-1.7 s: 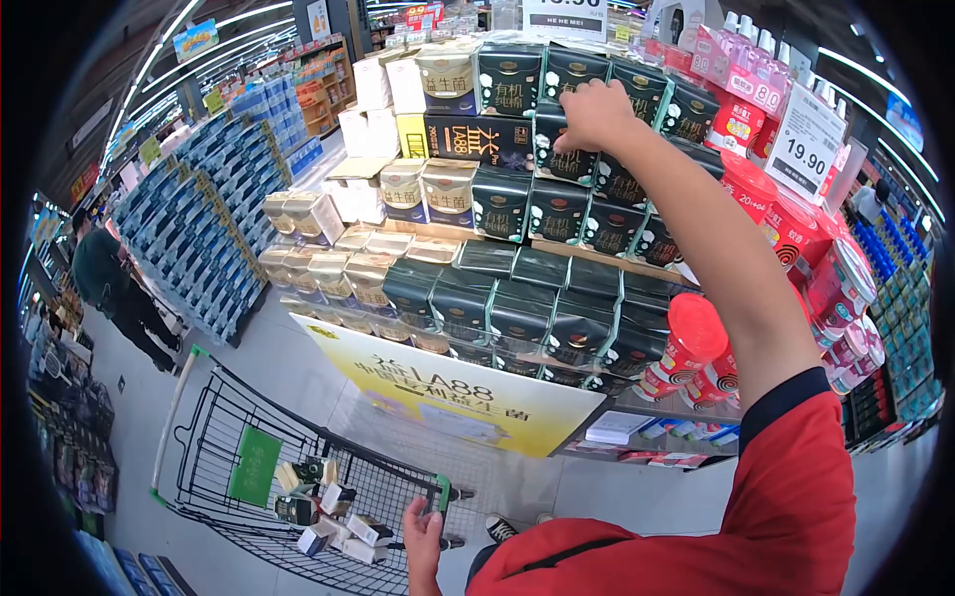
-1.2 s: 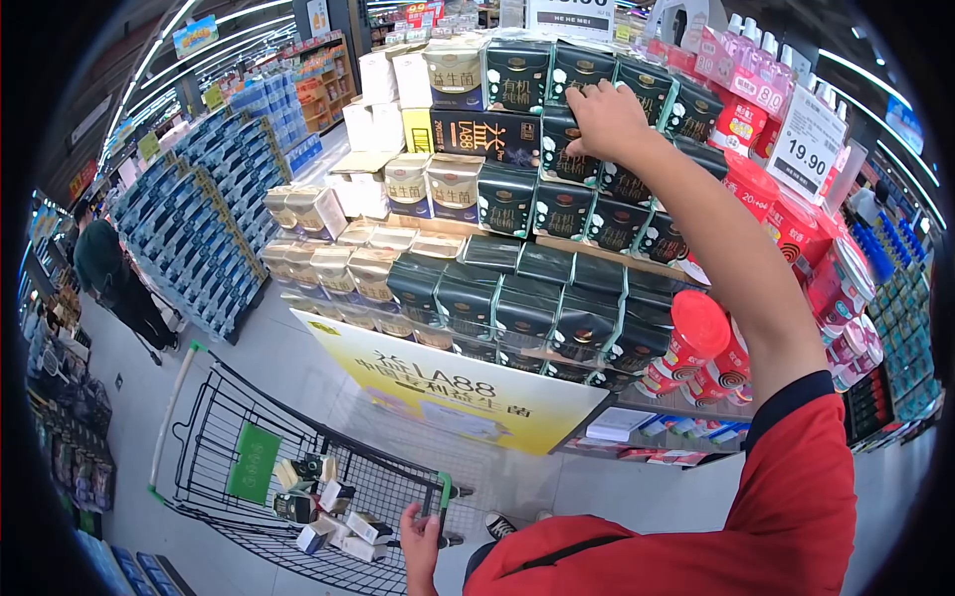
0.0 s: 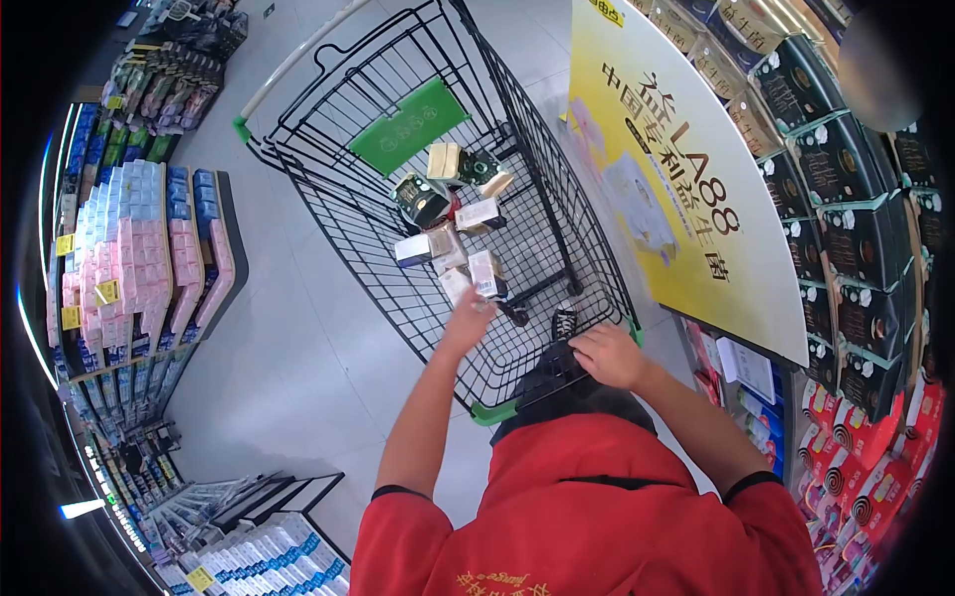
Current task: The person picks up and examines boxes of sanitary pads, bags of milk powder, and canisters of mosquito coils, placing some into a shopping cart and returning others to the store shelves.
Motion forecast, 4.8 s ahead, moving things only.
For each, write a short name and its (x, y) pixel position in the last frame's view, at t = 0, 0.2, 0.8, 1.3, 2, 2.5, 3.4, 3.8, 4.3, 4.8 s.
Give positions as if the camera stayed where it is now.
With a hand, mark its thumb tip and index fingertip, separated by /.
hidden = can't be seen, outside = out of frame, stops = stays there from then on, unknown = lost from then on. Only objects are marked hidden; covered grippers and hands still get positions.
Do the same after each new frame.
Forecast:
shopping cart with green trim: (448, 223) (453, 236) (469, 256) (500, 260) (500, 260) (500, 260) (466, 235) (451, 194) (433, 151) (431, 136)
gold and navy sanitary pad pack: (413, 250) (413, 250) (479, 285) (740, 450) (812, 541) (808, 553) (857, 462) (903, 380) hidden hidden
left hand: (493, 307)/(476, 288) (446, 284)/(420, 253) (457, 311)/(456, 286) (580, 379)/(594, 364) (685, 430)/(690, 377) (692, 444)/(713, 463) (535, 409)/(527, 405) (512, 383)/(511, 366) (485, 353)/(484, 335) (476, 350)/(470, 346)
right hand: (580, 358)/(575, 346) (591, 386)/(592, 379) (596, 378)/(598, 373) (648, 343)/(626, 313) (723, 442)/(779, 395) (771, 454)/(757, 400) (823, 427)/(858, 351) (857, 362)/(898, 282) unknown

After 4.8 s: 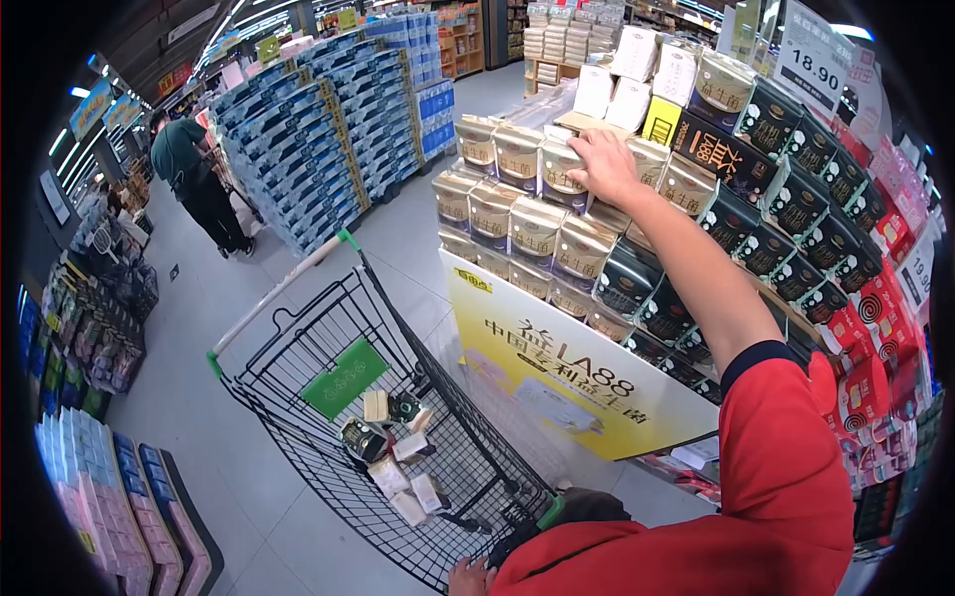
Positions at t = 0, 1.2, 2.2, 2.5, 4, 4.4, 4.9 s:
shopping cart with green trim: (385, 432) (399, 429) (405, 401) (405, 401) (390, 439) stops
gold and navy sanitary pad pack: (428, 493) (430, 487) (490, 450) (520, 427) (569, 167) stops
left hand: (495, 570)/(488, 570) (450, 497)/(420, 489) (490, 480)/(475, 454) (532, 469)/(501, 431) (439, 505)/(419, 501) (432, 515)/(409, 511) (426, 504)/(416, 514)
right hand: (573, 174)/(571, 140) (517, 505)/(520, 500) (510, 455)/(502, 411) (540, 434)/(528, 381) (511, 496)/(500, 490) (516, 499)/(517, 496) (514, 498)/(509, 494)

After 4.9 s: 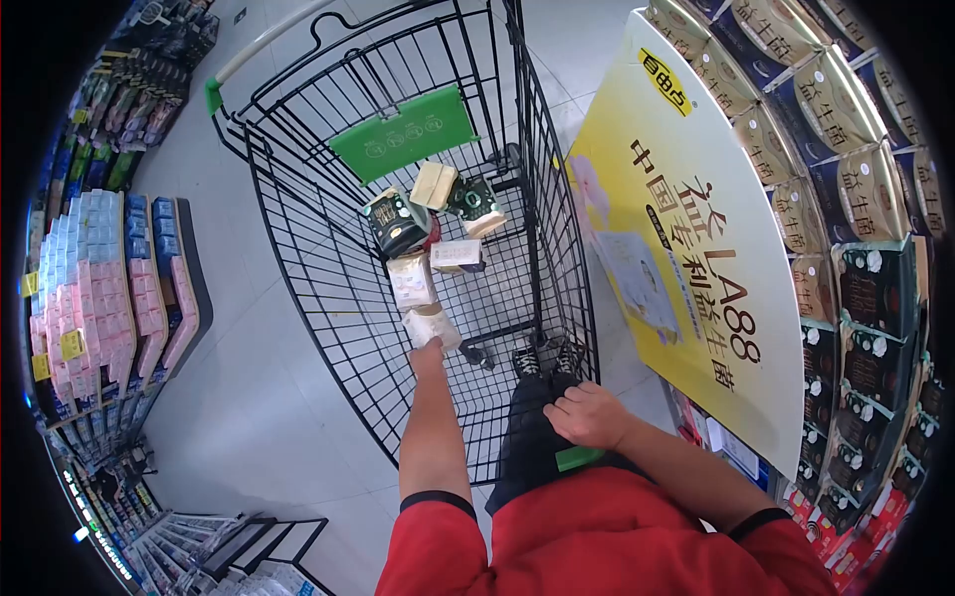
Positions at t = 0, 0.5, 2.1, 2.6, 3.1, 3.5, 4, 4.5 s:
gold and navy sanitary pad pack: (430, 328) (482, 320) hidden hidden hidden hidden hidden hidden
gold and navy sanitary pad pack: (457, 256) (457, 256) (457, 256) (457, 256) (457, 256) (458, 253) (464, 273) (505, 316)
left hand: (437, 339)/(420, 343) (488, 371)/(467, 344) (578, 433)/(572, 389) (522, 426)/(510, 393) (472, 372)/(460, 351) (466, 293)/(456, 256) (471, 287)/(467, 267) (491, 318)/(498, 300)
right hand: (557, 422)/(555, 413) (573, 399)/(558, 384) unknown

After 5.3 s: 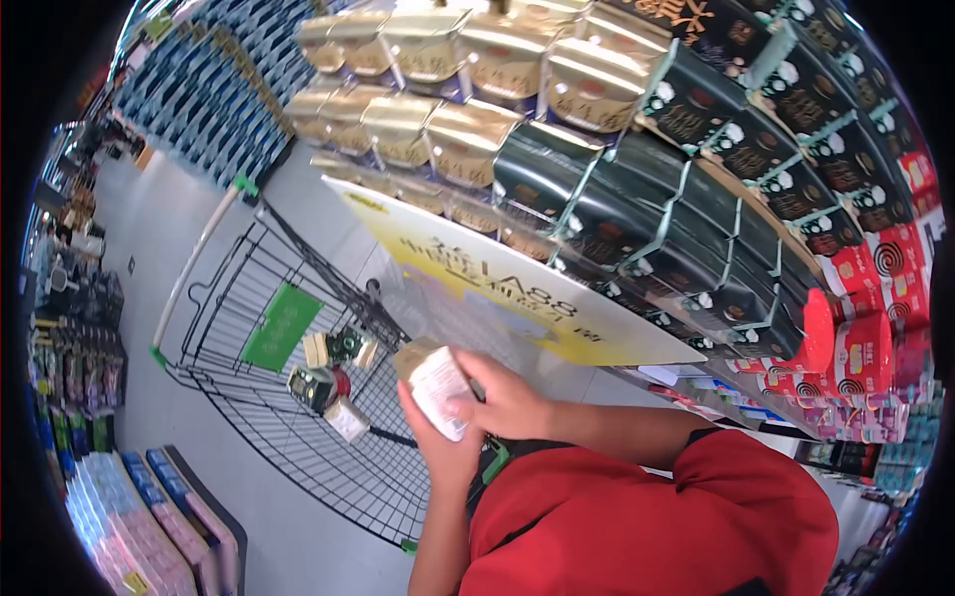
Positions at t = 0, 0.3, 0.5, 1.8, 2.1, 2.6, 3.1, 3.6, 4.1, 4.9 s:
shopping cart with green trim: (313, 372) (313, 372) (313, 372) (313, 372) (313, 372) (313, 372) (325, 394) (330, 383) (330, 388) (317, 376)
gold and navy sanitary pad pack: (437, 387) (494, 402) (532, 383) (295, 65) (297, 64) (296, 68) hidden hidden hidden (299, 72)
gold and navy sanitary pad pack: (346, 420) (346, 420) (346, 420) (346, 420) (346, 420) (346, 420) (346, 420) (344, 415) (361, 406) (406, 407)
left hand: (480, 410)/(406, 380) (441, 425)/(476, 372) (466, 396)/(501, 355) (405, 502)/(405, 482) (396, 493)/(399, 477) (404, 481)/(405, 467) (362, 453)/(359, 450) (362, 420)/(331, 425) (345, 426)/(360, 405) (379, 441)/(411, 406)
right hand: (451, 403)/(446, 352) (534, 412)/(500, 328) (579, 409)/(546, 325) (280, 80)/(291, 49) (284, 79)/(296, 45) (297, 85)/(277, 57) (402, 422)/(395, 415) (428, 432)/(423, 429) (430, 437)/(428, 433) (403, 422)/(379, 373)

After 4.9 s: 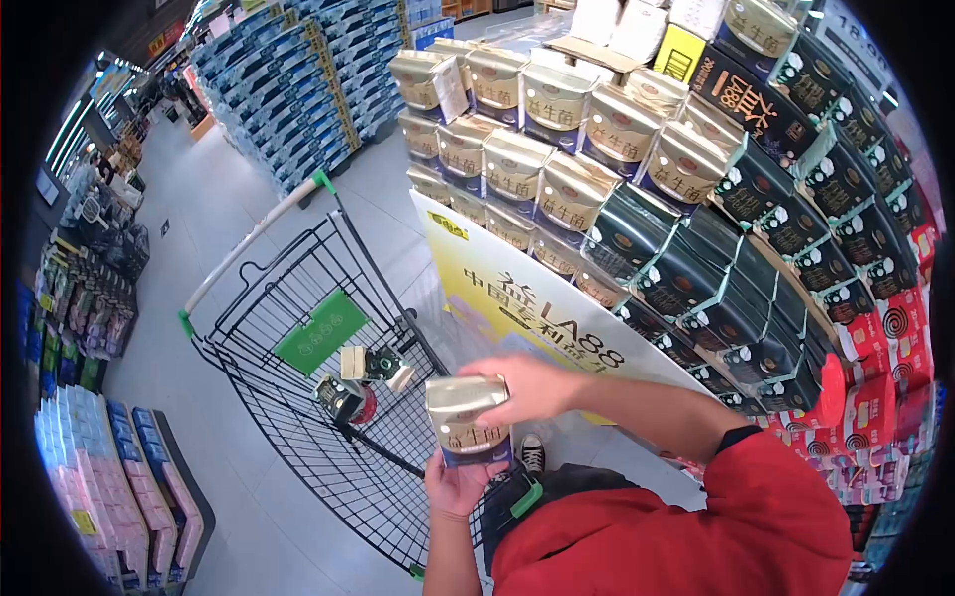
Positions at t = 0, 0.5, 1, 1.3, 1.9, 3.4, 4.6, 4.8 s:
shopping cart with green trim: (351, 380) (351, 380) (351, 380) (351, 380) (351, 380) (351, 380) (340, 424) (338, 438)
gold and navy sanitary pad pack: (469, 420) (770, 213) (745, 220) (556, 120) (458, 89) (478, 97) stops
left hand: (433, 449)/(470, 421) (422, 467)/(452, 450) (460, 449)/(481, 435) (456, 459)/(474, 445) (432, 502)/(445, 488) (464, 518)/(458, 507) (444, 484)/(423, 477) (435, 479)/(433, 484)
right hand: (482, 426)/(460, 378) (779, 248)/(803, 191) (766, 241)/(767, 184) (574, 135)/(581, 86) (462, 92)/(465, 55) (448, 354)/(424, 321) (492, 488)/(476, 468) (504, 464)/(492, 449)

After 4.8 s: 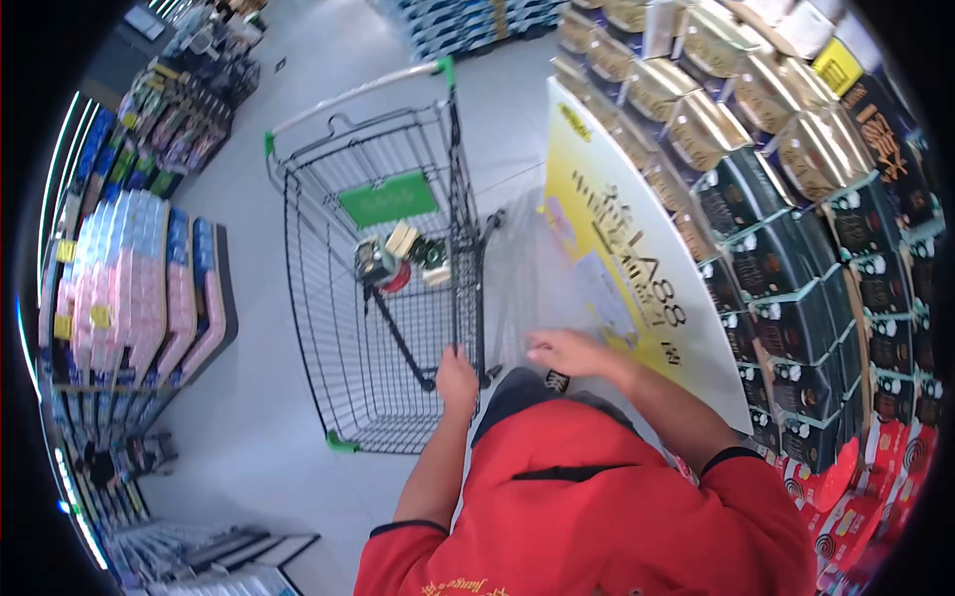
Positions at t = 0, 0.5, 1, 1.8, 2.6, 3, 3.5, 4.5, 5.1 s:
shopping cart with green trim: (388, 276) (387, 301) (403, 315) (392, 285) stops
dark green pad pack with cream base: (401, 238) (401, 238) (420, 279) (439, 253) (748, 306) (871, 263) (856, 235) hidden hidden
dark green sanitary pad pack: (376, 264) (376, 264) (376, 264) (376, 264) (376, 264) (376, 264) (376, 264) (376, 264) (370, 310)
left hand: (460, 349)/(456, 353) (445, 393)/(450, 391) (435, 311)/(414, 280) (415, 281)/(427, 267) (665, 340)/(686, 350) (774, 268)/(810, 204) (851, 252)/(850, 231) (359, 279)/(363, 284) (388, 330)/(353, 327)
right hand: (531, 358)/(527, 340) (496, 327)/(481, 292) (473, 302)/(473, 254) (503, 294)/(499, 275) (753, 322)/(749, 277) (873, 298)/(909, 263) (845, 276)/(874, 272) (606, 320)/(603, 302) (575, 329)/(571, 318)

